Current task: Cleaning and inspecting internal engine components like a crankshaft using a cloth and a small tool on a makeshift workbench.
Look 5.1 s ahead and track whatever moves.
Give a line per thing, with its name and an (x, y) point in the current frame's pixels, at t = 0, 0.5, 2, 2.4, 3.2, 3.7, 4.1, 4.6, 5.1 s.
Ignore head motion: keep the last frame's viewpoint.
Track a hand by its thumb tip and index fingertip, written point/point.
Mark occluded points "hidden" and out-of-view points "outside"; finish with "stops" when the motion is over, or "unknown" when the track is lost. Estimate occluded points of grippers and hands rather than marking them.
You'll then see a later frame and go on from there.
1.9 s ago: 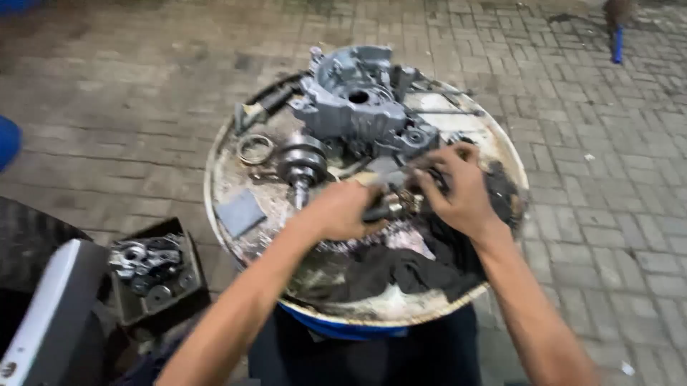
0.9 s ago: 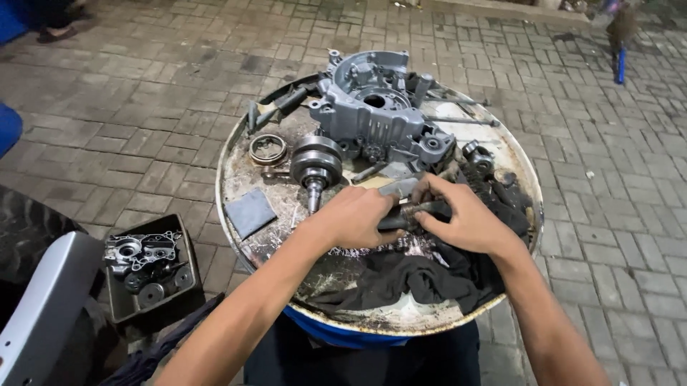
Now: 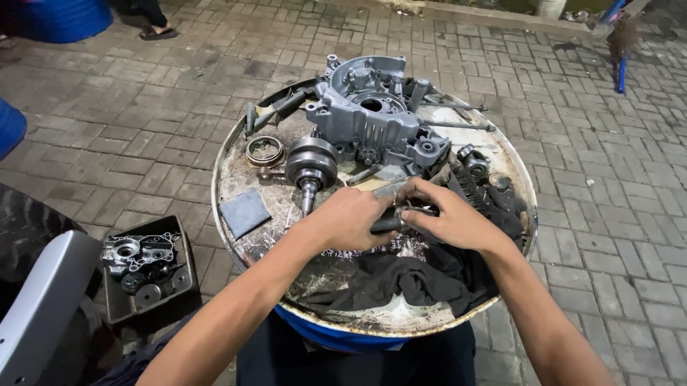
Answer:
dark steel shaft with gear: (394, 219) (395, 220) (392, 202) (390, 202) (389, 202) (390, 201) (390, 206) stops
folded gray sandpaper piece: (421, 212) (418, 206) (418, 199) (412, 201) (411, 210) (411, 204) (413, 214) (408, 215) (406, 214)
left hand: (393, 241)/(386, 207) (394, 243)/(384, 213) (386, 222)/(378, 203) (386, 219)/(377, 203) (386, 221)/(378, 201) (387, 221)/(378, 209) stops
right hand: (400, 209)/(394, 201) (403, 204)/(400, 201) (409, 196)/(402, 182) (404, 203)/(405, 193) (411, 197)/(403, 188) (406, 198)/(410, 185) (399, 203)/(398, 189) (397, 202)/(396, 188) (393, 200)/(393, 186)

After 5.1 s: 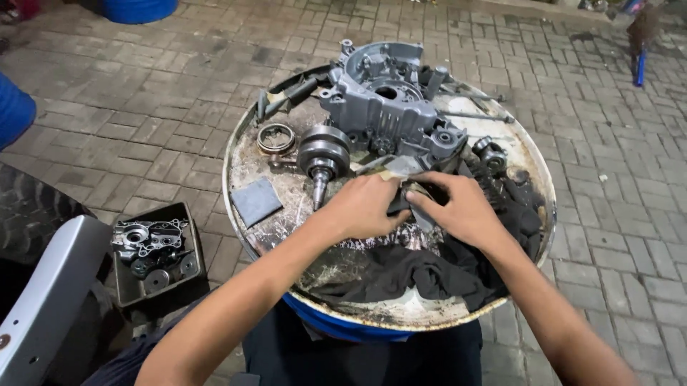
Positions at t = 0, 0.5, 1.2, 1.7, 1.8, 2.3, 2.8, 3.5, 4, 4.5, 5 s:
folded gray sandpaper piece: (422, 206) (426, 208) (421, 204) (419, 203) (420, 204) (434, 201) (429, 204) (426, 199) (424, 195) (428, 205) (438, 189)
left hand: (407, 214)/(395, 192) (404, 220)/(397, 192) (408, 224)/(394, 200) (408, 220)/(393, 204) (408, 221)/(392, 205) (408, 220)/(392, 206) (408, 216)/(392, 204) (406, 219)/(390, 207) (405, 216)/(390, 203) (403, 215)/(390, 204) (403, 216)/(393, 198)
right hand: (409, 191)/(409, 176) (414, 192)/(414, 182) (410, 189)/(417, 185) (406, 186)/(420, 191) (403, 183)/(423, 189) (442, 178)/(422, 181) (425, 201)/(419, 193) (419, 192)/(421, 195) (417, 191)/(418, 194) (425, 206)/(422, 201) (434, 181)/(425, 179)

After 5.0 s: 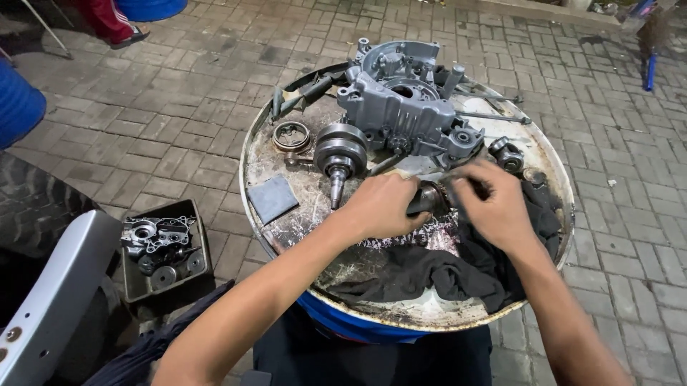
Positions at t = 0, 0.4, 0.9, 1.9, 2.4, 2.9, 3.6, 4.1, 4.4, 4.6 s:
folded gray sandpaper piece: (459, 189) (445, 199) (437, 195) (452, 210) (450, 209) (461, 199) (442, 200) (440, 197) (443, 199) (445, 207)
left hand: (423, 215)/(412, 198) (422, 215)/(411, 200) (423, 216)/(410, 199) (422, 221)/(414, 199) (427, 214)/(411, 204) (426, 219)/(413, 202) stops
right hand: (456, 180)/(446, 179) (440, 189)/(438, 181) (433, 185)/(430, 176) (442, 200)/(441, 191) (440, 198)/(442, 190) (457, 183)/(455, 176) (442, 188)/(435, 179) (437, 188)/(435, 178) (439, 186)/(436, 181) (443, 192)/(437, 187)

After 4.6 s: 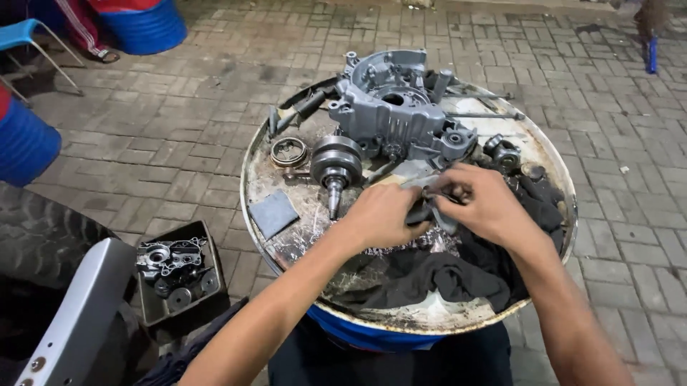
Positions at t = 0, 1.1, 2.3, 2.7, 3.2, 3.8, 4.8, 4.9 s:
folded gray sandpaper piece: (442, 210) (455, 201) (465, 196) (450, 211) (449, 211) (443, 205) (447, 211) (456, 214)
right hand: (438, 195)/(433, 191) (439, 198)/(433, 191) (447, 188)/(445, 170) (438, 214)/(438, 203) (436, 211)/(435, 204) (435, 209)/(439, 205) (440, 210)/(438, 207) (443, 218)/(443, 214)

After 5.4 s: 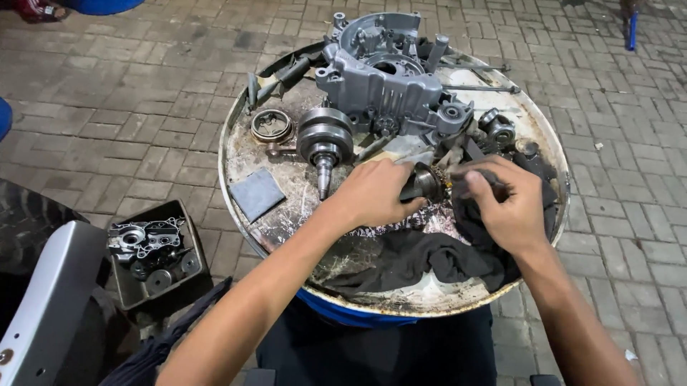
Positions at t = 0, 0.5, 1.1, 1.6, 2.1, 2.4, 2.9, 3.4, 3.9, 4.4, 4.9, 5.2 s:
folded gray sandpaper piece: (473, 183) (466, 185) (457, 183) (453, 186) (450, 186) (449, 190) (451, 183) (451, 180) (454, 183) (454, 178) stops
right hand: (467, 166)/(452, 174) (451, 184)/(453, 165) (439, 177)/(441, 170) (434, 182)/(437, 175) (433, 181)/(435, 174) (434, 184)/(432, 179) (433, 179)/(433, 170) (433, 172)/(431, 162) (434, 181)/(432, 166) (433, 176)/(435, 156) stops

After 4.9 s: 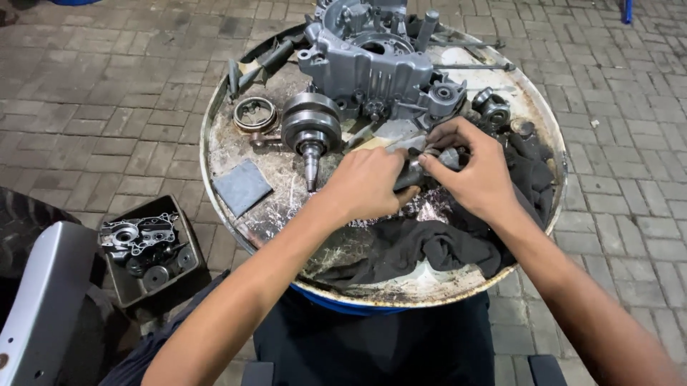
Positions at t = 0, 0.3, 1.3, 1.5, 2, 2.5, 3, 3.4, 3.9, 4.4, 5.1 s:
folded gray sandpaper piece: (447, 158) (450, 161) (465, 165) (465, 160) (461, 169) (451, 169) (446, 171) (449, 176) (444, 167) (444, 167) (445, 159)
right hand: (429, 154)/(431, 136) (429, 159)/(432, 140) (443, 169)/(455, 140) (446, 165)/(451, 140) (443, 165)/(443, 146) (433, 161)/(436, 153) (428, 166)/(437, 161) (433, 170)/(434, 169) (430, 160)/(433, 159) (429, 164)/(431, 157) (427, 157)/(429, 145)

